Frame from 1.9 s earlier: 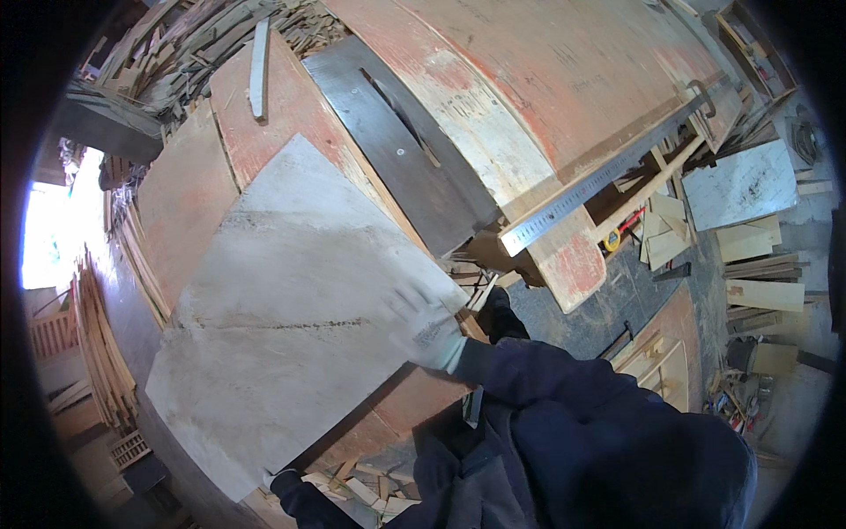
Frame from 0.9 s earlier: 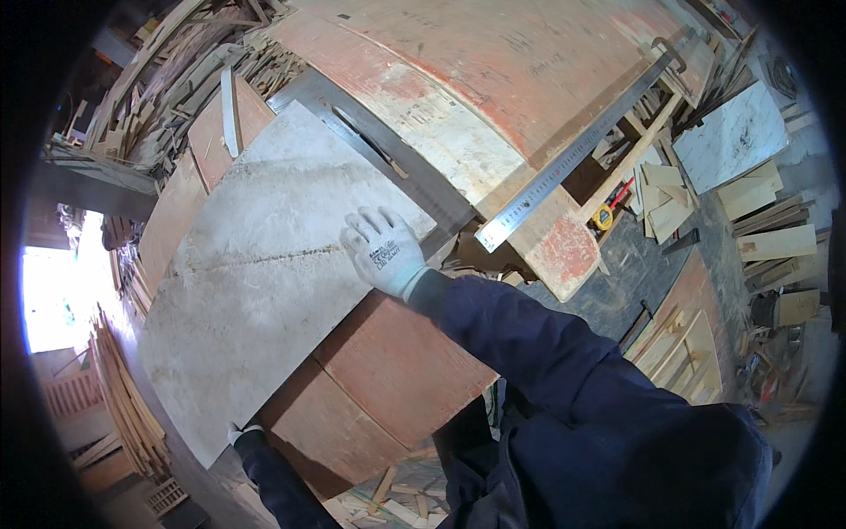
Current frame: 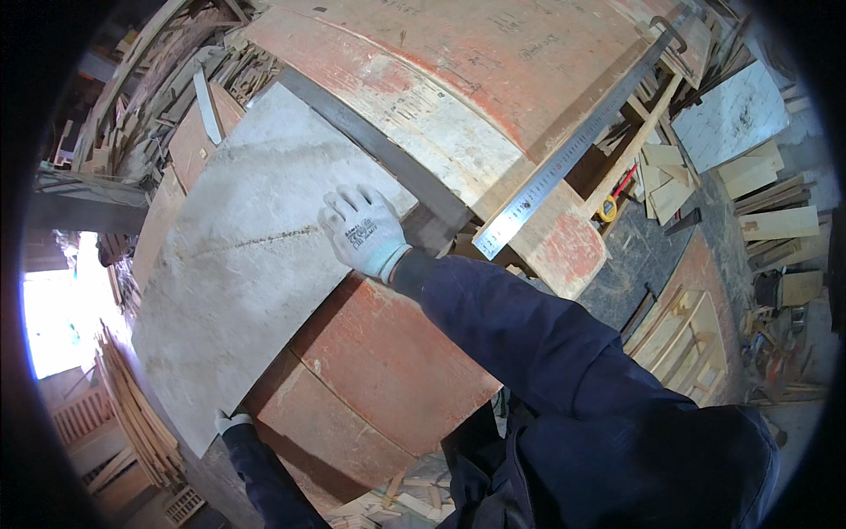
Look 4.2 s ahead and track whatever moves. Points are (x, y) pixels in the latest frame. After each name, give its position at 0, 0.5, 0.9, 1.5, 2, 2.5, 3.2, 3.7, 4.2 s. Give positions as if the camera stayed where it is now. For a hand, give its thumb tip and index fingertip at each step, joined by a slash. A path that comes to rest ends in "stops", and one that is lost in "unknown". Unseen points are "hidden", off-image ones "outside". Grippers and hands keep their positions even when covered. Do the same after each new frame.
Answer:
grey marble-patterned panel: (258, 245) (252, 241) (248, 239) (244, 232) (239, 230) (223, 218) (234, 247) (353, 377) (371, 400)
left hand: (214, 405)/(220, 394) (209, 400)/(218, 389) (207, 397)/(216, 387) (205, 392)/(212, 382) (202, 389)/(212, 380) (194, 378)/(201, 369) (222, 402)/(226, 397) (397, 525)/(390, 514) (454, 518)/(447, 506)
right hand: (332, 226)/(332, 214) (323, 212)/(323, 202) (319, 211)/(318, 201) (311, 199)/(312, 193) (304, 194)/(305, 187) (287, 175)/(287, 168) (296, 200)/(288, 184) (437, 345)/(415, 332) (440, 316)/(412, 315)

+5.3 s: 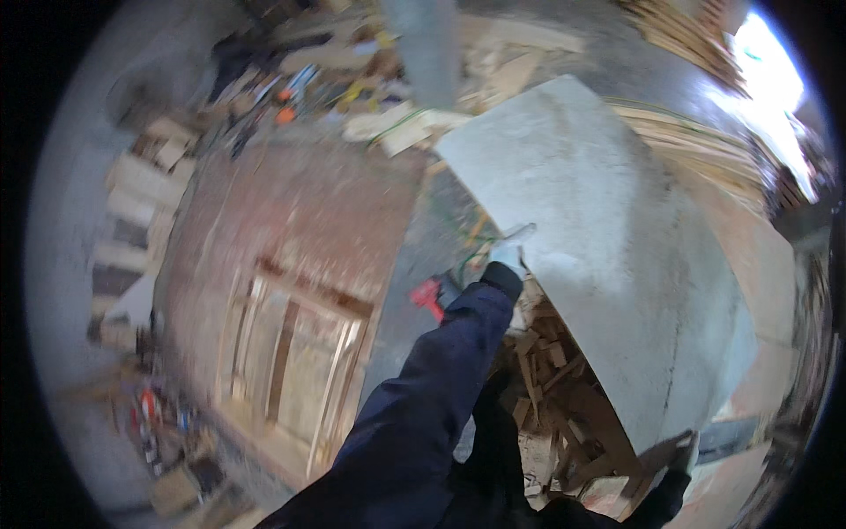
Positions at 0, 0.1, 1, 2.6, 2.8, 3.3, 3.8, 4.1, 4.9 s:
grey marble-patterned panel: (615, 258) (593, 270) (380, 356) (294, 343) (294, 343) (294, 343) (294, 343) (288, 339) (312, 358)
left hand: (530, 230)/(531, 226) (504, 255)/(508, 250) (296, 413)/(303, 408) (357, 411)/(365, 408) (357, 389)/(367, 388) (372, 372)/(380, 368) (403, 377)/(414, 368) (384, 369)/(388, 360) (369, 368)/(375, 365)
right hand: (701, 434)/(687, 431) (705, 440)/(694, 433) (521, 343)/(525, 352) (380, 331)/(384, 337) (394, 276)/(400, 280) (347, 234)/(351, 233) (254, 251)/(258, 247) (233, 271)/(235, 269) (226, 282)/(231, 280)

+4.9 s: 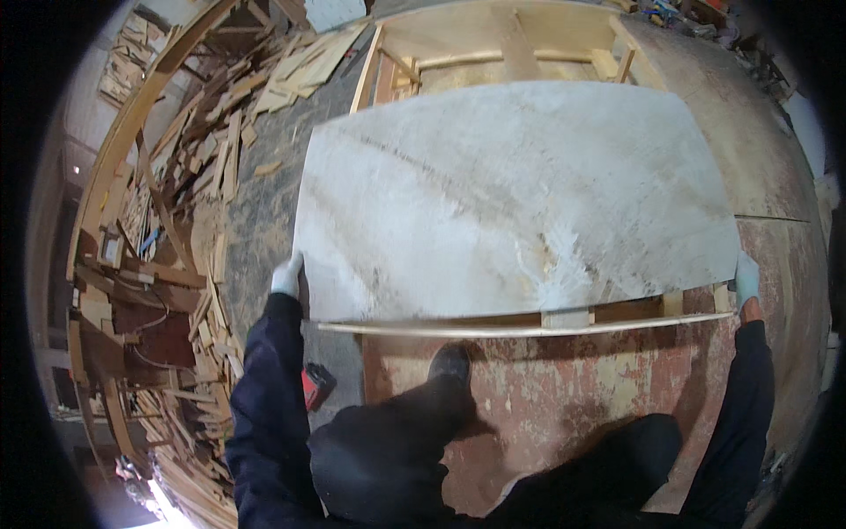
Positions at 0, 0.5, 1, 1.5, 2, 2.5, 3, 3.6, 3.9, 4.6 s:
grey marble-patterned panel: (516, 198) (526, 202) (543, 210) (556, 203) (553, 206) (559, 211) (566, 204) (561, 205) (565, 208) (561, 214)
left hand: (299, 251)/(308, 258) (320, 246)/(327, 253) (303, 254)/(312, 250) (295, 244)/(305, 244) (292, 245)/(303, 245) (295, 246)/(302, 246) (293, 245)/(295, 247) (294, 247)/(297, 251) stops
right hand: (740, 250)/(732, 260) (755, 267)/(746, 273) (744, 276)/(741, 280) (749, 275)/(739, 277) (753, 277)/(742, 282) (754, 286)/(745, 282) (745, 309)/(735, 302) (694, 319)/(691, 301) (679, 323)/(672, 308) (683, 322)/(672, 318)

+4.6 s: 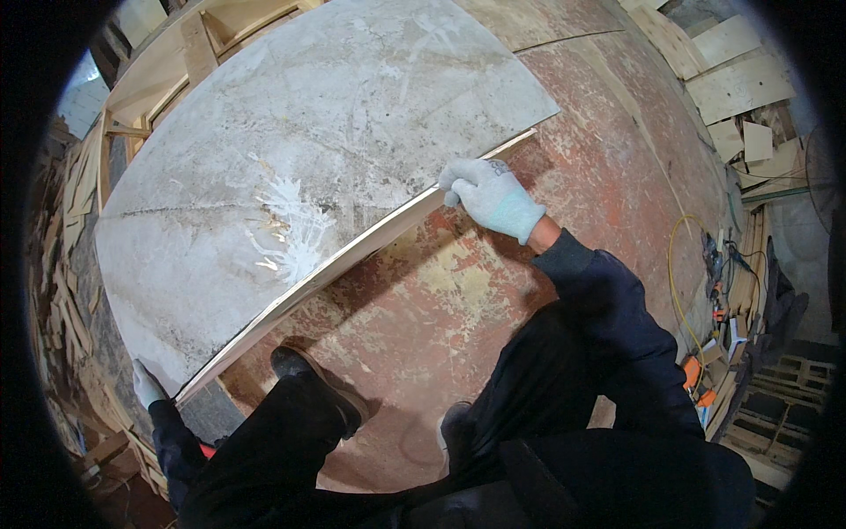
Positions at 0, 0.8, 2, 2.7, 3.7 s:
grey marble-patterned panel: (304, 165) (304, 167) (304, 163) (300, 170) (285, 121)
left hand: (136, 358)/(146, 360) (134, 359)/(140, 359) (138, 360)/(144, 361) (131, 365)/(137, 359) (173, 341)/(182, 335)
right hand: (458, 184)/(446, 188) (440, 187)/(436, 196) (438, 168)/(448, 169) (537, 76)/(537, 93) (437, 131)/(431, 162)

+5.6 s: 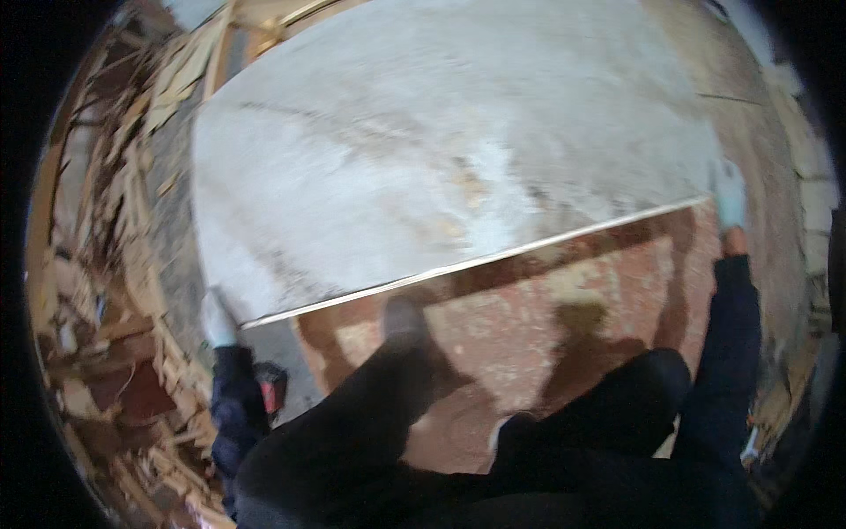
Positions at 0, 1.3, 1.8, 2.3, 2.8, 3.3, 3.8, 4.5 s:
left hand: (209, 290)/(213, 285) outside/(300, 528) (93, 360)/(102, 358) unknown
right hand: (714, 162)/(717, 161) (565, 435)/(583, 435) (138, 250)/(169, 264) (114, 124)/(122, 128) (108, 81)/(102, 89) unknown

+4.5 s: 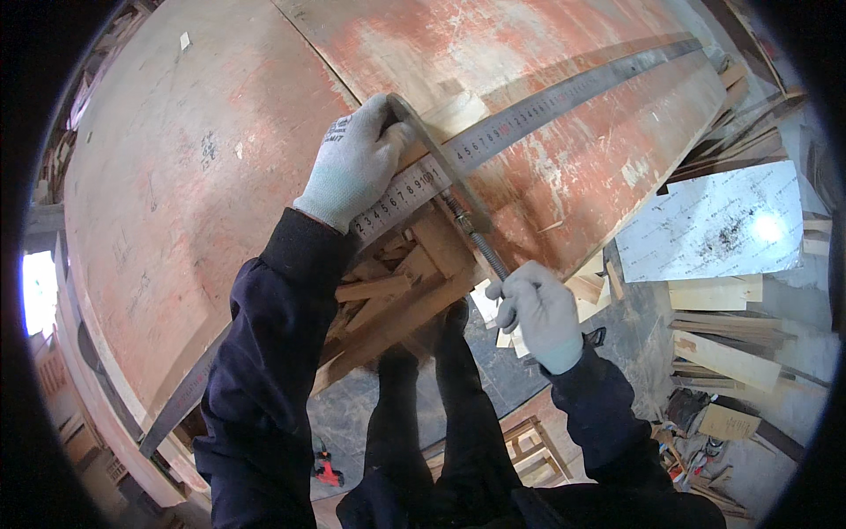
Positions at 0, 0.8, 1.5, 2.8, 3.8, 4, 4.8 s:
metal C-clamp: (447, 175) (448, 173) (444, 182) (433, 173) (438, 171) (462, 158) (468, 160)
small wooden block: (436, 130) (435, 126) (437, 125) (438, 126) (419, 140) (413, 147) (392, 163)
left hand: (397, 128)/(402, 119) (401, 126)/(402, 118) (408, 124)/(404, 119) (408, 127)/(406, 121) (396, 129)/(405, 118) (405, 77)/(435, 86) (419, 70)/(449, 104)
right hand: (515, 278)/(504, 293) (494, 289)/(512, 258) (527, 285)/(512, 270) (547, 273)/(535, 277) (520, 278)/(510, 272) (523, 276)/(511, 270) (512, 282)/(497, 277)

